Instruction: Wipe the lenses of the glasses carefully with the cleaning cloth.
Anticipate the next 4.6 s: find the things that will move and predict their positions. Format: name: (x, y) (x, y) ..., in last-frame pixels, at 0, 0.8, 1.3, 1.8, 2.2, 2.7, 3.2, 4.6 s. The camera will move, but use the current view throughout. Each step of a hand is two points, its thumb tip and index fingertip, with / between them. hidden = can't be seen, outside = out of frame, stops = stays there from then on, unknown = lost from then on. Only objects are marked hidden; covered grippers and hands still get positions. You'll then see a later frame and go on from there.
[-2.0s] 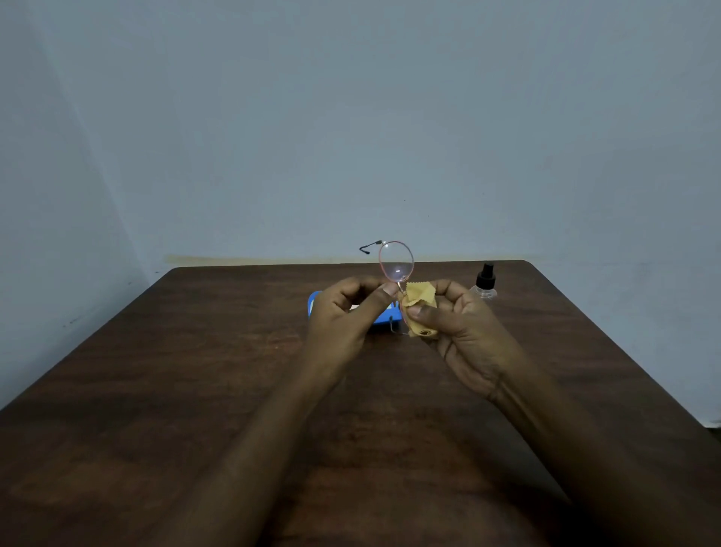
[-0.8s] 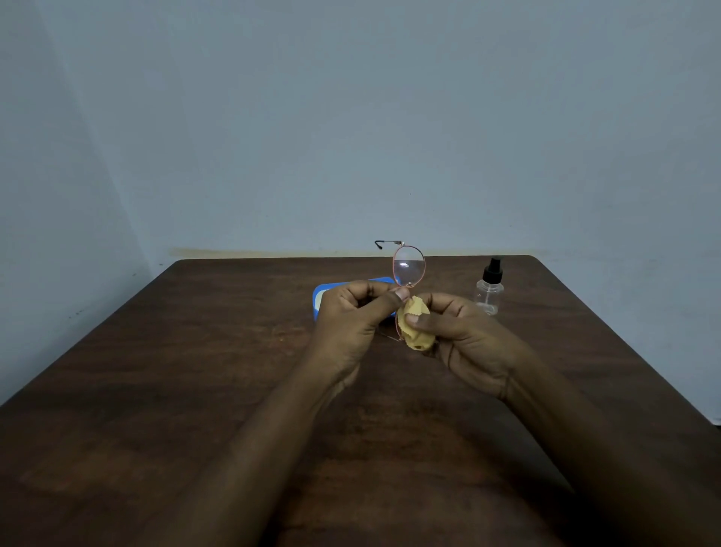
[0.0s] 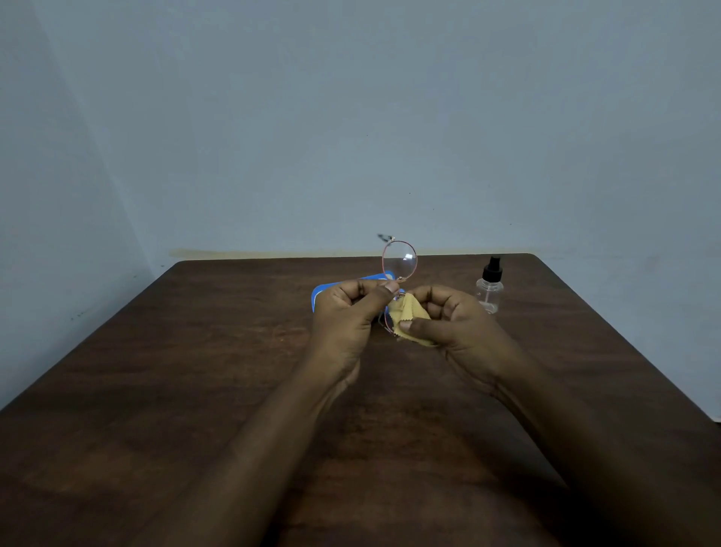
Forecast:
pink round wire-frame glasses: (401, 285) (401, 284) (400, 284) (367, 265) (374, 269) (368, 267) (369, 269) (341, 238)
yellow cleaning cloth: (410, 317) (416, 322) (402, 319) (427, 311) (404, 320) (396, 329) (400, 350) (399, 362)
left hand: (392, 288)/(396, 297) (393, 286)/(398, 297) (390, 285)/(394, 293) (358, 268)/(353, 286) (368, 273)/(365, 292) (366, 271)/(373, 275) (365, 274)/(365, 285) (345, 253)/(355, 253)
right hand: (401, 327)/(399, 308) (414, 298)/(405, 306) (407, 320)/(390, 313) (429, 288)/(412, 292) (406, 320)/(389, 302) (425, 300)/(382, 308) (392, 331)/(384, 323) (390, 340)/(380, 332)

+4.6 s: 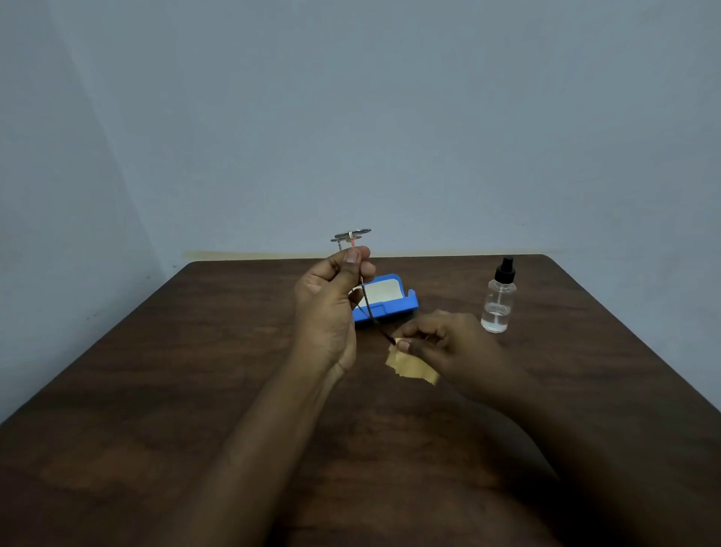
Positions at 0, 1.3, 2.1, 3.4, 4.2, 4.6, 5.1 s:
pink round wire-frame glasses: (353, 239) (420, 260) (416, 259) (402, 273) (401, 277) (375, 268) (347, 246)
yellow cleaning cloth: (411, 364) (441, 302) (470, 297) (451, 291) (454, 290) (451, 299) (456, 334)
left hand: (357, 255)/(367, 254) (394, 298)/(394, 275) (334, 247)/(361, 251) (436, 285)/(398, 170) (428, 296)/(393, 182) (405, 284)/(354, 179) (379, 257)/(307, 168)
right hand: (402, 342)/(391, 334) (450, 293)/(443, 285) (463, 269)/(455, 261) (451, 268)/(438, 255) (438, 288)/(442, 276) (438, 300)/(442, 291) (445, 322)/(446, 320)

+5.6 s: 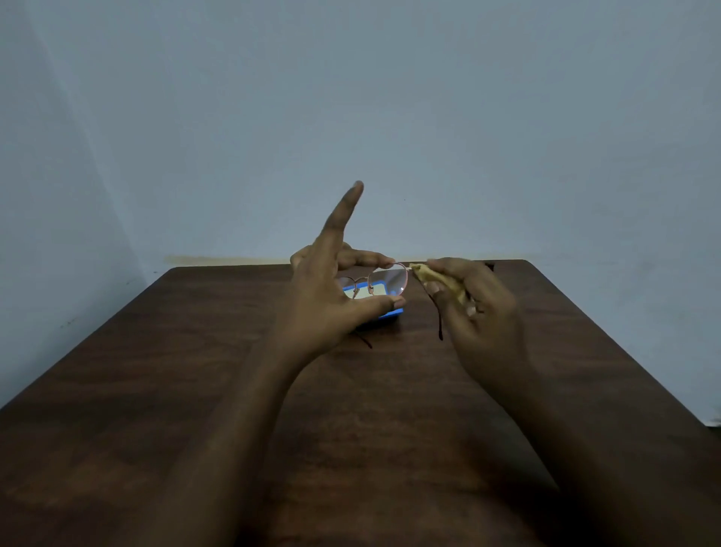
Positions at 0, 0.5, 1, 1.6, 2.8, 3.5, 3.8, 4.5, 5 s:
pink round wire-frame glasses: (367, 279) (397, 286) (390, 300) (380, 286) (387, 303) (386, 300) (383, 294) (363, 263) (362, 257)
yellow cleaning cloth: (443, 282) (450, 286) (454, 284) (434, 295) (406, 283) (410, 280) (408, 275) (405, 247) (386, 275)
left hand: (403, 297)/(354, 188) (408, 287)/(365, 200) (385, 295)/(384, 307) (377, 278)/(375, 294) (380, 301)/(371, 317) (379, 294)/(375, 310) (377, 289)/(372, 305) (352, 260)/(356, 271) (357, 259)/(363, 261)
right hand: (437, 284)/(432, 264) (439, 280)/(432, 272) (440, 281)/(433, 269) (428, 288)/(425, 277) (411, 275)/(400, 282) (408, 268)/(395, 278) (409, 264)/(395, 272) (412, 235)/(401, 225) (401, 264)/(393, 255)

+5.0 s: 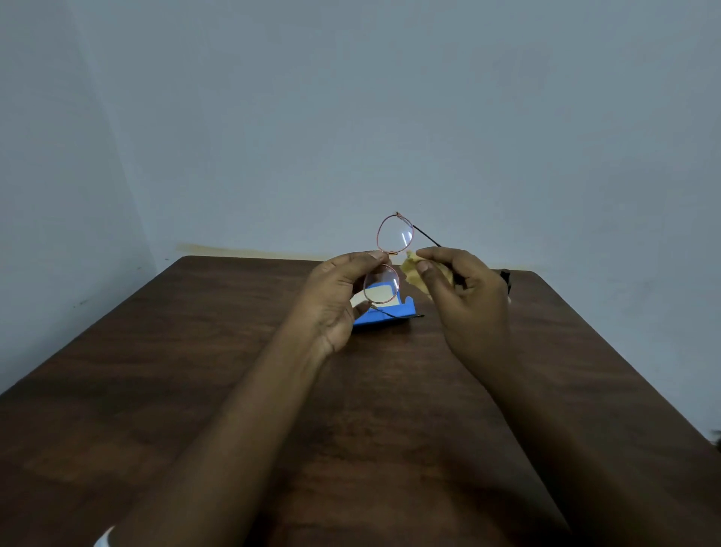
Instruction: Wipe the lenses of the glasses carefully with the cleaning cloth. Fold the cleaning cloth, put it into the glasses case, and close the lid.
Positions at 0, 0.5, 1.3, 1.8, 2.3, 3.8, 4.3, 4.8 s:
pink round wire-frame glasses: (388, 256) (393, 268) (378, 263) (373, 249) (364, 239) (394, 250) (382, 260) (453, 292)
yellow cleaning cloth: (420, 273) (416, 285) (410, 289) (425, 287) (416, 295) (405, 389) stops
left hand: (383, 257)/(388, 260) (389, 266)/(388, 270) (379, 265)/(381, 269) (376, 249)/(372, 256) (364, 242)/(368, 244) (385, 247)/(390, 245) (390, 267)/(391, 262) (361, 264)/(364, 265)
right hand: (427, 265)/(420, 256) (416, 278)/(404, 266) (383, 303)/(396, 272) (407, 282)/(411, 268) (406, 293)/(405, 283) (470, 269)/(462, 272) (443, 280)/(430, 275) (465, 273)/(457, 274)

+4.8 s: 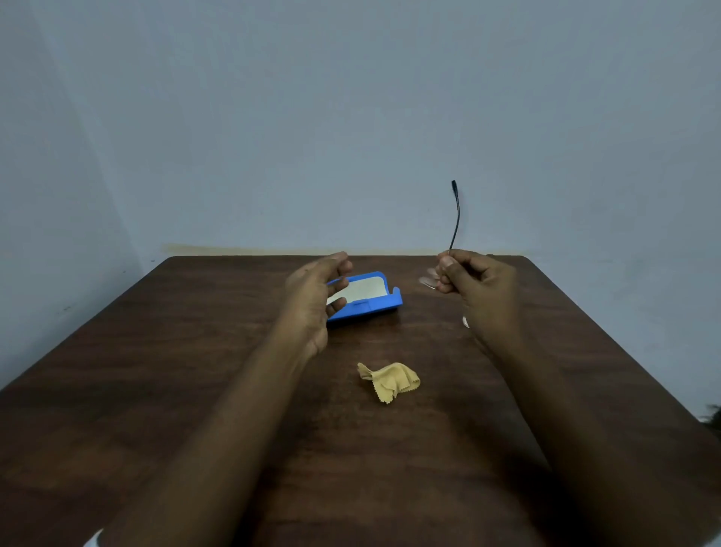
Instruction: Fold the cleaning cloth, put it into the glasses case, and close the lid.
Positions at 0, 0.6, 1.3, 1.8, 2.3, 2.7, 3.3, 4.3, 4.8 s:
pink round wire-frame glasses: (436, 280) (389, 282) (390, 292) (393, 304) (395, 312) (394, 316) (395, 310) (403, 289) (390, 303)
left hand: (342, 256)/(346, 257) (349, 264)/(332, 242) (345, 269)/(356, 255) (364, 287)/(375, 292) (375, 307)/(364, 263) (381, 315)/(380, 273) (387, 301)/(392, 277) (394, 287)/(394, 295) (387, 300)/(385, 309)
right hand: (447, 261)/(439, 262) (423, 275)/(414, 272) (442, 268)/(430, 265) (436, 272)/(429, 268) (421, 305)/(410, 299) (414, 312)/(411, 314) (405, 312)/(401, 307) (400, 305)/(389, 296) (430, 283)/(421, 282)

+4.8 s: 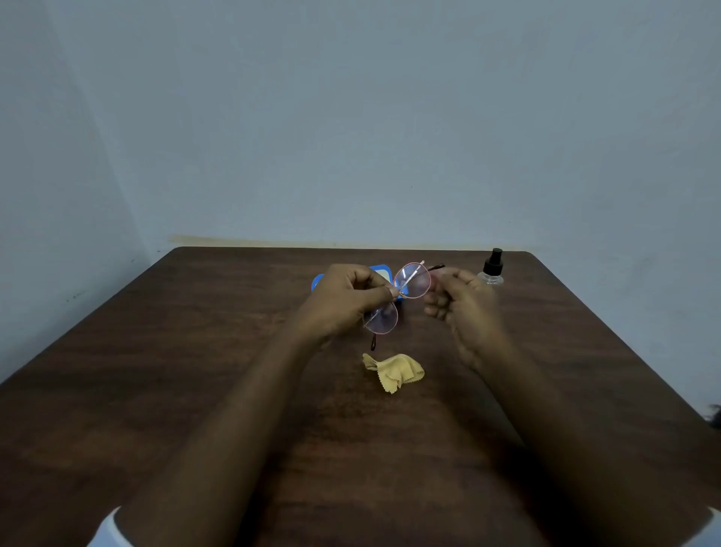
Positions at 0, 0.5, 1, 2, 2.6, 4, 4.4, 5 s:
pink round wire-frame glasses: (395, 295) (381, 305) (383, 309) (378, 300) (404, 268) (380, 321) (382, 330) (383, 331)
blue glasses case: (377, 277) (377, 277) (377, 277) (377, 277) (359, 292) (379, 325) stops
left hand: (393, 292)/(390, 302) (381, 302)/(379, 296) (387, 306)/(384, 293) (370, 263)/(372, 279) (333, 292)/(308, 277) (353, 342)/(349, 296) stops
right hand: (436, 277)/(426, 276) (416, 291)/(408, 297) (412, 297)/(400, 306) (400, 316)/(401, 285) (421, 290)/(429, 263) (389, 333)/(389, 298) (400, 330)/(393, 304) (395, 316)/(386, 310)

